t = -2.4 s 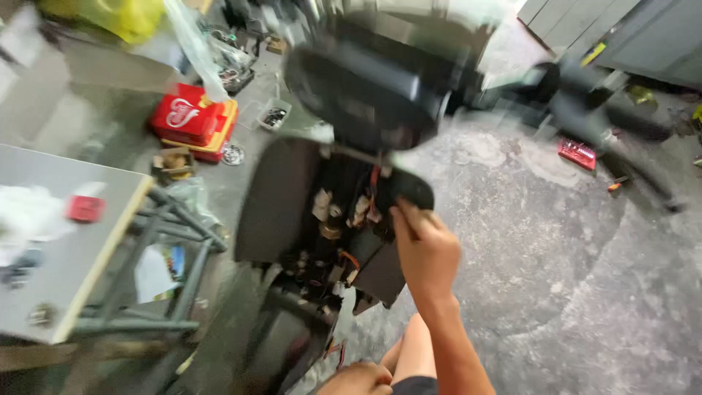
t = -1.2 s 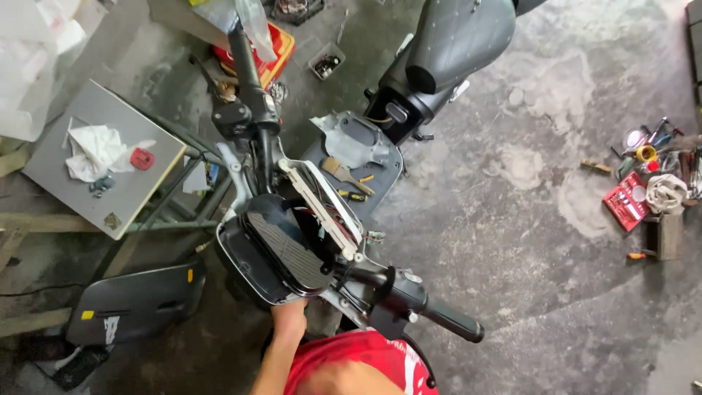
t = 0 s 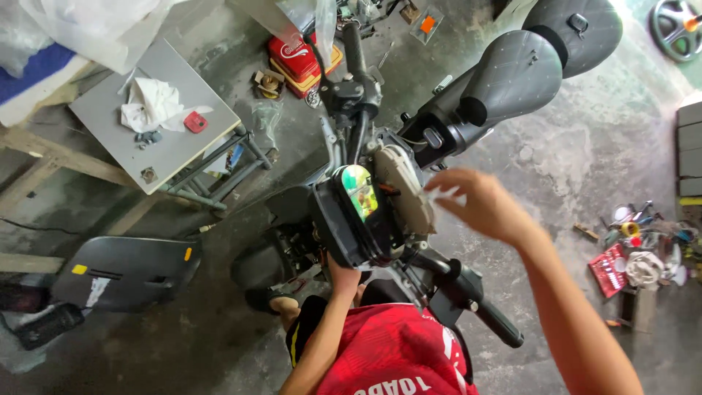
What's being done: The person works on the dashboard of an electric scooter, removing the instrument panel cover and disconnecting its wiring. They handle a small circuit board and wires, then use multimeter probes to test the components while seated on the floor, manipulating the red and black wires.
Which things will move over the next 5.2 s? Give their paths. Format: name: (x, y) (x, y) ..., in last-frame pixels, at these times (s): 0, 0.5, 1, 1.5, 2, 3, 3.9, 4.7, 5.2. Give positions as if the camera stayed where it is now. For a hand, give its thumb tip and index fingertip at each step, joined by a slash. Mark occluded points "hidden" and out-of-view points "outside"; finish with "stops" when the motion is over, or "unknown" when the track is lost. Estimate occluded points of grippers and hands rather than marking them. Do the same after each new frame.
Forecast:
white instrument panel with digital display: (404, 189) (404, 189) (408, 170) (406, 177) (408, 182) (417, 182) (446, 182) (449, 179) (454, 175)
red and black wire with small circuit board: hidden hidden hidden hidden hidden (429, 168) (475, 163) (496, 161) (468, 145)
left hand: (357, 253)/(339, 242) (351, 262)/(342, 245) (354, 267)/(343, 252) (346, 264)/(337, 251) (394, 314)/(391, 314) (425, 181)/(418, 173) (448, 163)/(445, 156) (447, 165)/(441, 158) (454, 142)/(456, 140)
right hand: (437, 198)/(428, 185) (447, 224)/(447, 175) (443, 207)/(438, 159) (430, 179)/(422, 165) (425, 182)/(421, 169) (436, 174)/(437, 166) (482, 174)/(475, 168) (517, 169)/(511, 163) (501, 149)/(473, 147)

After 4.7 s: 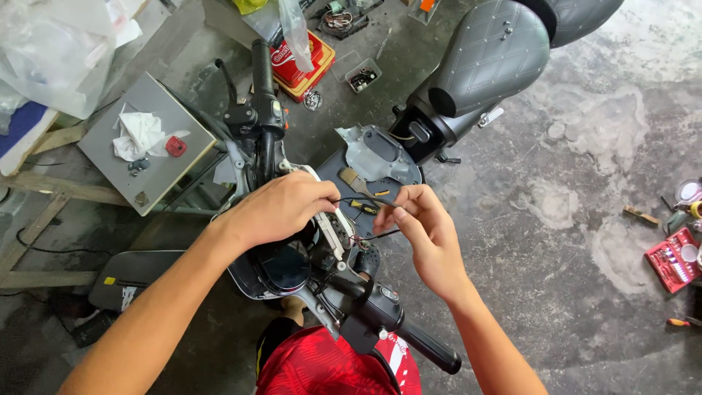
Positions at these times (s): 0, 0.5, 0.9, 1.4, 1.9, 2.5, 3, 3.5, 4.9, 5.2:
white instrument panel with digital display: (332, 226) (333, 223) (333, 223) (319, 211) (327, 212) (329, 213) (329, 212) (331, 212) (320, 211) (320, 211)
red and black wire with small circuit board: (382, 202) (355, 187) (359, 181) (391, 226) (402, 217) (413, 206) (418, 197) (422, 192) (466, 210) (457, 244)
left hand: (332, 210)/(332, 202) (339, 186)/(345, 181) (342, 187)/(349, 174) (308, 228)/(301, 221) (307, 217)/(306, 220) (306, 224)/(307, 230) (311, 221)/(308, 227) (310, 225)/(311, 224) (341, 238)/(352, 230) (330, 273)/(335, 256)
right hand: (398, 212)/(394, 204) (386, 189)/(365, 185) (339, 194)/(336, 178) (334, 203)/(334, 193) (345, 195)/(347, 190) (366, 176)/(370, 171) (342, 197)/(343, 178) (343, 195)/(348, 197) (405, 204)/(393, 192) (364, 253)/(362, 212)

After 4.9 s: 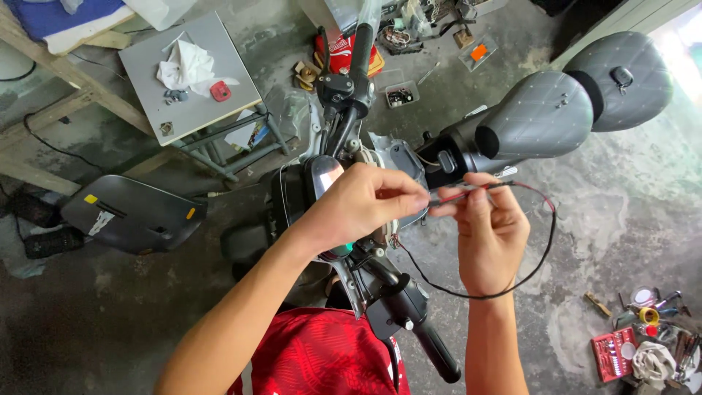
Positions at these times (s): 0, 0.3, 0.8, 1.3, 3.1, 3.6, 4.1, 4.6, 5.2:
red and black wire with small circuit board: (548, 208) (533, 236) (481, 210) (460, 198) (354, 244) (359, 244) (369, 240) (376, 234) (390, 249)
left hand: (419, 201)/(423, 199) (402, 229)/(404, 218) (387, 251)/(384, 251) (369, 258)/(387, 240) unknown
right hand: (480, 191)/(469, 178) (424, 226)/(434, 187) (404, 229)/(404, 181) (387, 221)/(382, 176) (393, 243)/(386, 234) (400, 240)/(392, 228) (399, 236)/(396, 226) (401, 230)/(400, 219) (404, 239)/(406, 227)

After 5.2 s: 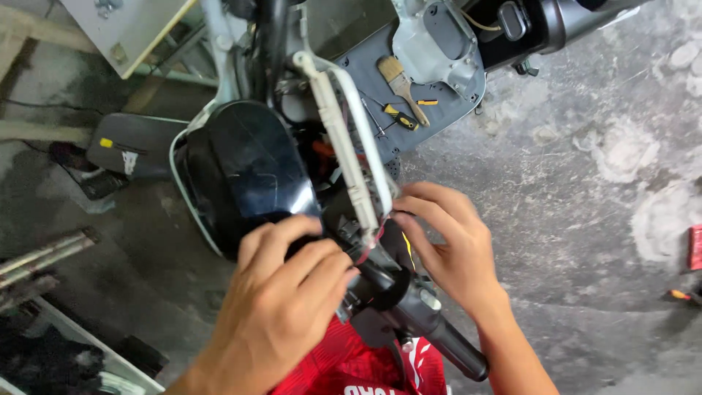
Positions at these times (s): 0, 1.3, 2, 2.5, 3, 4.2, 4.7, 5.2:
white instrument panel with digital display: (349, 148) (272, 186) (177, 248) (177, 248) (177, 248) (296, 173) (329, 150) (343, 126)
red and black wire with small circuit board: (367, 250) (187, 384) outside (206, 367) (219, 365) (235, 296) (238, 297) (179, 220)
left hand: (349, 280)/(346, 260) outside/(225, 366) outside/(194, 378) (183, 368)/(207, 346) (183, 351)/(247, 312) (183, 323)/(186, 355) (181, 325)/(183, 357) (104, 244)/(118, 272)
right hand: (397, 222)/(398, 207) (347, 231)/(341, 218) (290, 359)/(289, 339) outside/(217, 394) outside/(223, 387) (368, 211)/(362, 201) (383, 201)/(380, 193) (489, 233)/(513, 200)

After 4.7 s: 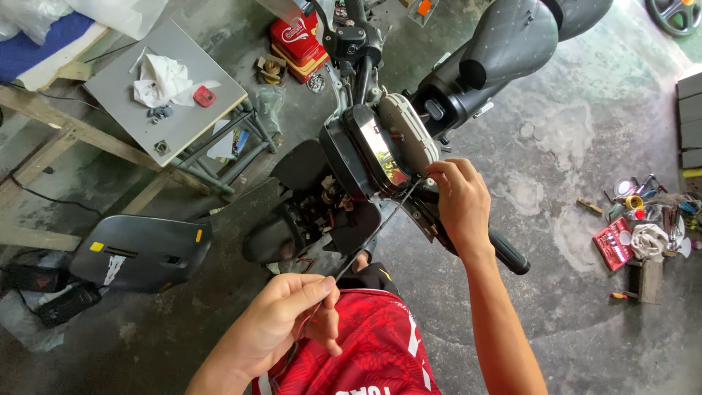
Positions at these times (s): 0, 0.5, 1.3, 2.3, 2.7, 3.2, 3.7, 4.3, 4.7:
white instrument panel with digital display: (409, 134) (414, 116) stops
red and black wire with small circuit board: (351, 261) (311, 195) (405, 169) (431, 193) (412, 228) (414, 236) (436, 219) stops
left hand: (324, 278)/(328, 309) (253, 221)/(262, 245) (377, 191)/(377, 166) (429, 205)/(424, 193) (420, 247)/(408, 239) (413, 250)/(414, 248) (425, 238)/(438, 238) (421, 236)/(437, 247) (429, 238)/(437, 247)
right hand: (435, 173)/(434, 166) (504, 175)/(510, 151) (451, 191)/(445, 172) (440, 186)/(439, 158) (447, 183)/(445, 153) (467, 188)/(462, 169) (457, 207)/(449, 200) (451, 203)/(444, 196) (451, 205)/(445, 196)

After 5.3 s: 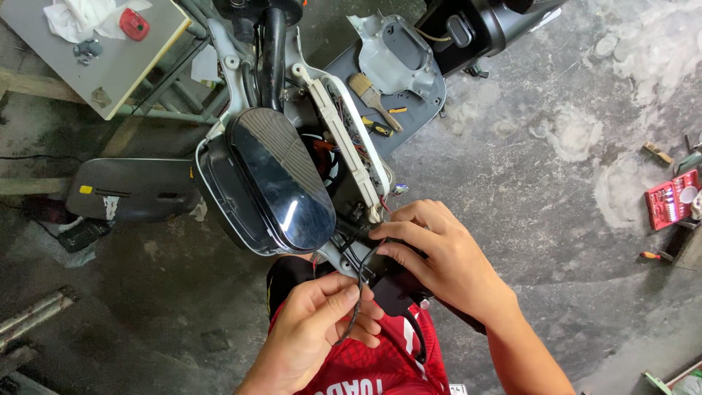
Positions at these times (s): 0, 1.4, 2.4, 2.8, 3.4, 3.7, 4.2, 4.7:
white instrument panel with digital display: (344, 136) (344, 136) (344, 136) (344, 136) (344, 136) (342, 119) (346, 121) (346, 113)
red and black wire with small circuit board: (361, 274) (350, 293) (261, 299) (267, 241) (371, 192) stops
left hand: (352, 290)/(368, 301) (316, 345)/(330, 361) (216, 390)/(243, 337) (232, 318)/(232, 295) (357, 204)/(345, 189) (362, 176)/(344, 163) (359, 190)/(340, 187) (362, 197)/(341, 188)
right hand: (384, 253)/(378, 236) (401, 235)/(380, 227) outside/(208, 377) (412, 363)/(399, 352) (383, 216)/(380, 175) (370, 205)/(373, 179) (378, 191)/(376, 174) (384, 155)/(381, 143)

